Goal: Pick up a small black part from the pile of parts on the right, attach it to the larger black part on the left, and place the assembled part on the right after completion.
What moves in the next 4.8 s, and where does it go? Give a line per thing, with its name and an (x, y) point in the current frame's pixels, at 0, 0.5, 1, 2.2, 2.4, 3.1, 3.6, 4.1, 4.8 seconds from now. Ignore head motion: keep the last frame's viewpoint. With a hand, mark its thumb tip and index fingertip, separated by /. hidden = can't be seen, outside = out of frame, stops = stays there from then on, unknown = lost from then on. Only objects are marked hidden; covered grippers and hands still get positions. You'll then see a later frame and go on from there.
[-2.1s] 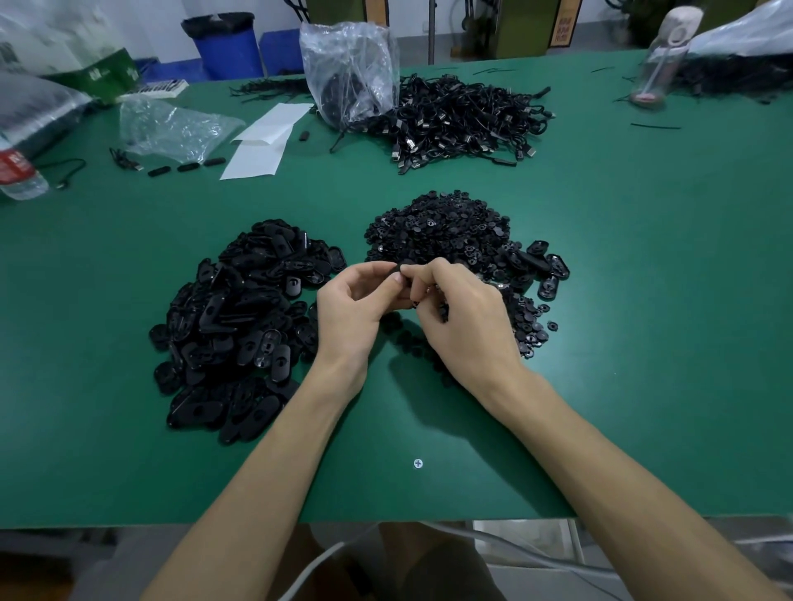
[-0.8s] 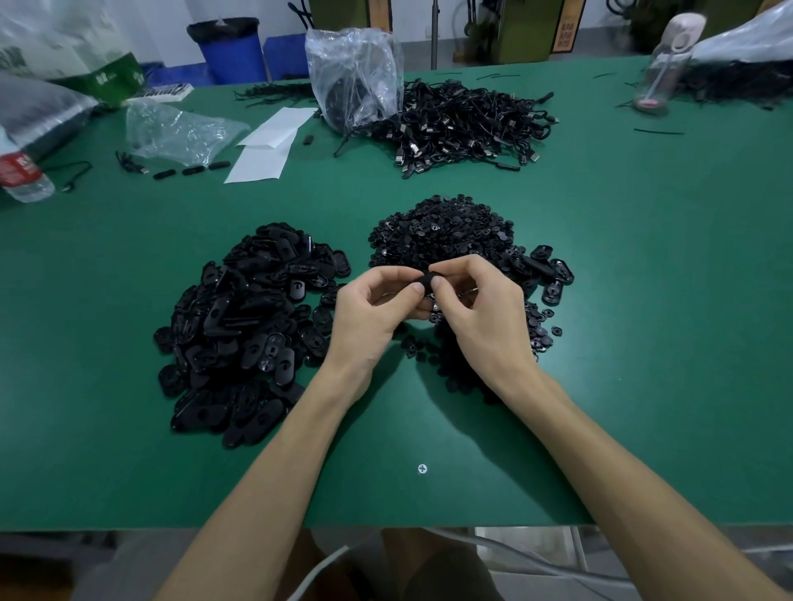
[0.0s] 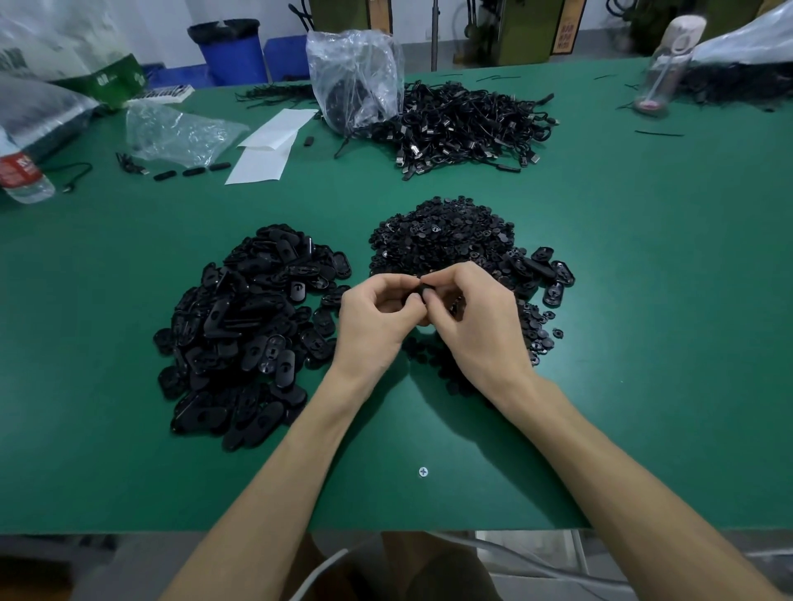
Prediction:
black oval plastic shell: (421, 290) (429, 288) (429, 287) (552, 271) hidden hidden hidden hidden hidden
black oval plastic shell: hidden hidden hidden hidden (424, 262) (421, 273) (399, 269) (412, 265) (414, 268)
small black button piece: hidden hidden hidden hidden hidden hidden (482, 272) (451, 273) (441, 274)
bunch of black oval parts: (550, 273) (550, 273) (550, 273) (561, 258) (587, 266) (598, 282) stops
left hand: (415, 302)/(420, 289) (423, 299)/(424, 284) (424, 298)/(422, 285) (388, 255)/(385, 254) (426, 265)/(430, 265) (417, 280)/(418, 269) (413, 284)/(416, 267) (416, 278)/(422, 269) (411, 282)/(427, 266)
right hand: (427, 292)/(427, 286) (437, 289)/(435, 284) (438, 288)/(435, 282) (558, 271)/(550, 264) (586, 293)/(579, 275) (457, 294)/(464, 291) (483, 265)/(490, 280) (458, 265)/(452, 279) (445, 278)/(440, 273)

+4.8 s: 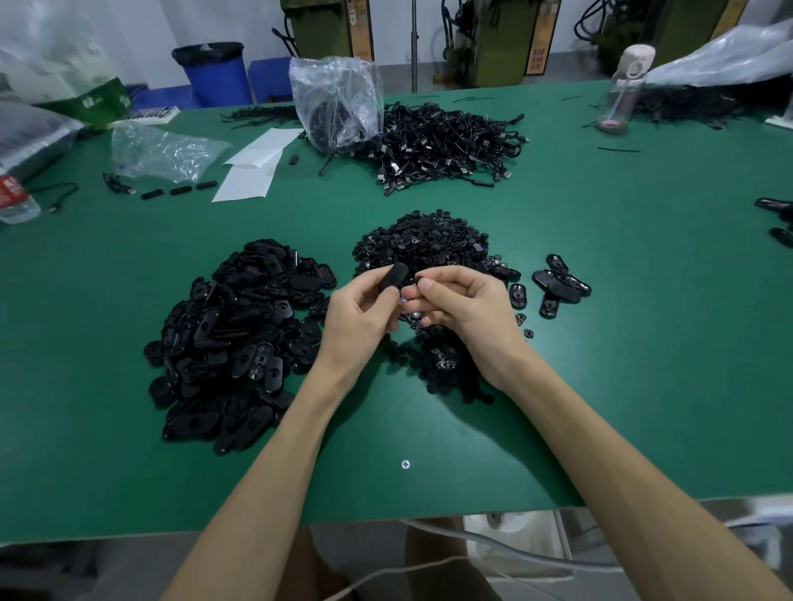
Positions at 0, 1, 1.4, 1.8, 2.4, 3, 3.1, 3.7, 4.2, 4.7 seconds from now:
black oval plastic shell: (394, 276) (390, 283) (385, 284) (388, 284) (413, 291) (414, 289) (413, 291) (408, 287) (406, 293) (403, 297)
left hand: (392, 290)/(406, 275) (411, 283)/(387, 273) (411, 287)/(377, 276) (419, 290)/(376, 276) (400, 293)/(402, 284) (410, 297)/(407, 286) (411, 299)/(408, 288) (400, 296)/(393, 287) (407, 303)/(403, 292) (398, 304)/(403, 292)
right hand: (422, 285)/(418, 280) (426, 280)/(424, 272) (420, 286)/(423, 282) (418, 292)/(417, 289) (426, 286)/(427, 285) (423, 294)/(422, 292) (425, 296)/(426, 296) (425, 284)/(415, 263) (419, 293)/(416, 290) (417, 297)/(414, 295)

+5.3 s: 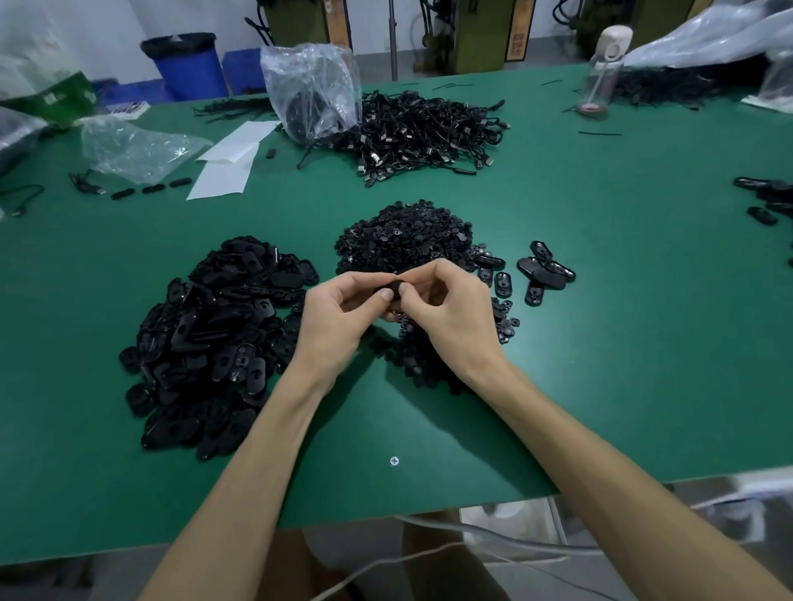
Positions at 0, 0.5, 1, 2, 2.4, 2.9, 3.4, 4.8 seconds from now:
black oval plastic shell: (394, 290) (394, 291) (395, 290) (393, 296) (395, 294) (525, 243) hidden hidden
black oval plastic shell: hidden hidden hidden hidden hidden hidden (303, 255) (393, 281)
left hand: (387, 297)/(391, 283) (388, 299)/(391, 283) (389, 298)/(390, 282) (386, 303)/(389, 286) (390, 301)/(392, 285) (282, 286)/(281, 265) (298, 246)/(296, 254) (394, 280)/(391, 277)
right hand: (406, 290)/(403, 286) (406, 287)/(403, 284) (407, 286)/(403, 285) (403, 294)/(401, 292) (405, 290)/(403, 288) (536, 246)/(532, 241) (445, 263)/(448, 254) (422, 278)/(418, 272)

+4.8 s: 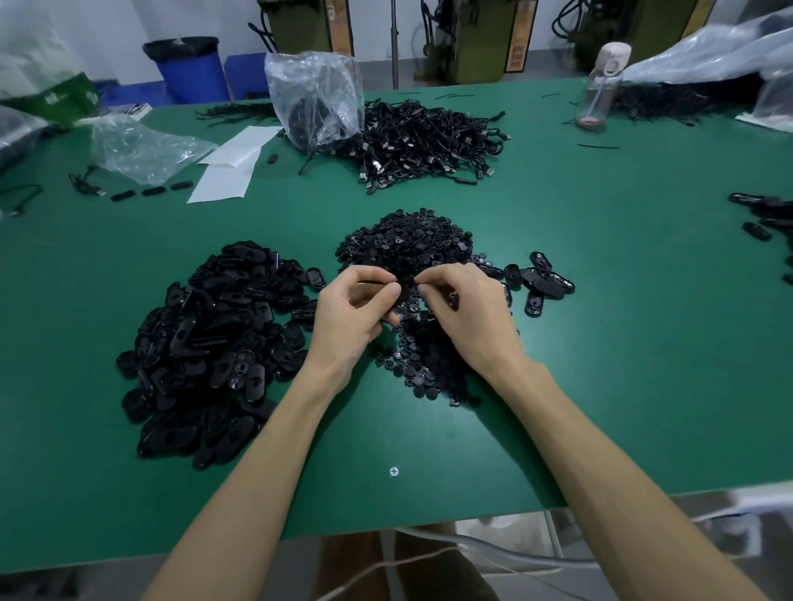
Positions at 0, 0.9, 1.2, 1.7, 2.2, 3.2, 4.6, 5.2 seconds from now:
left hand: (395, 288)/(392, 285) (386, 278)/(396, 294) (386, 283)/(396, 287) (292, 293)/(278, 252) (319, 293)/(296, 295) (277, 285)/(282, 274) (376, 275)/(388, 281) (406, 295)/(400, 260)

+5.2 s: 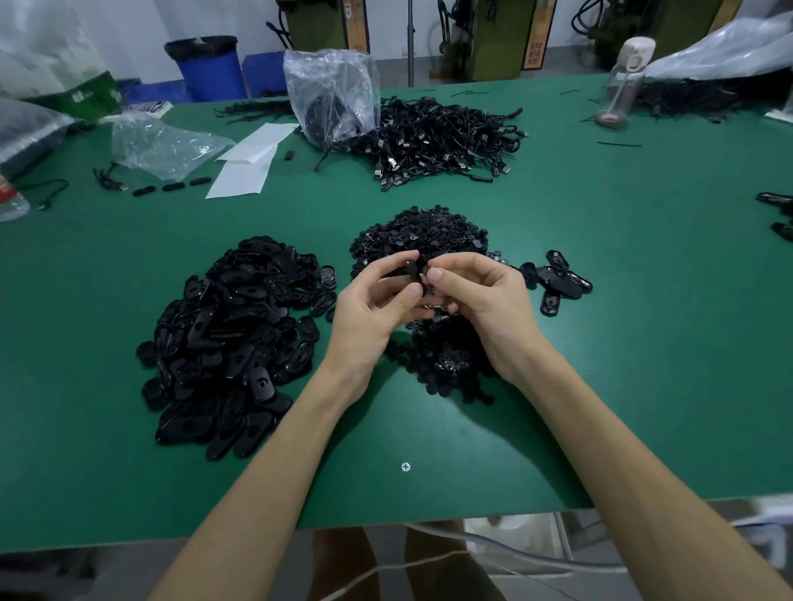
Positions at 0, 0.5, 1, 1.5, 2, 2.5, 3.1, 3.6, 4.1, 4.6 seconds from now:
black oval plastic shell: (413, 270) (404, 277) (409, 277) (411, 277) (418, 280) (421, 284) (403, 283) (413, 286) (410, 287) (406, 294)
left hand: (421, 291)/(415, 256) (407, 283)/(398, 268) (417, 287)/(398, 269) (406, 285)/(399, 271) (410, 288)/(408, 274) (418, 294)/(415, 280) (402, 291)/(396, 282) (408, 291)/(401, 282) (413, 295)/(404, 283) (411, 302)/(411, 287)
right hand: (430, 275)/(432, 266) (435, 275)/(425, 260) (438, 269)/(435, 263) (436, 275)/(435, 268) (435, 282)/(432, 276) (434, 286)/(432, 284) (418, 291)/(412, 281) (424, 284)/(419, 277) (425, 289)/(421, 285) (419, 300)/(415, 295)

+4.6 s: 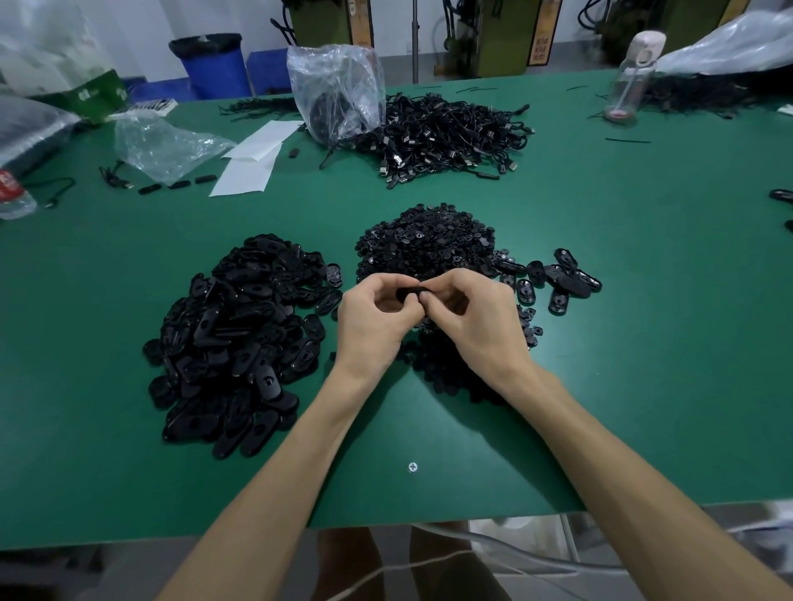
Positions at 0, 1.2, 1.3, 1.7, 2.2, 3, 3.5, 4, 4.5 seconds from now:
black oval plastic shell: (413, 292) (547, 264) (550, 266) (549, 272) stops
left hand: (418, 300)/(418, 286) (337, 294)/(334, 288) (342, 289)/(335, 285) (353, 287)/(338, 289) (377, 274)/(377, 284) (301, 320)/(305, 289) (319, 287)/(301, 294) (304, 300)/(298, 295) (295, 279)/(289, 283)
right hand: (425, 299)/(421, 293) (562, 263)/(563, 248) (566, 267)/(564, 251) (565, 276)/(570, 259) (429, 294)/(435, 284) (444, 292)/(449, 287) (443, 292)/(451, 288) (445, 291)/(451, 290) (452, 286)/(454, 287)

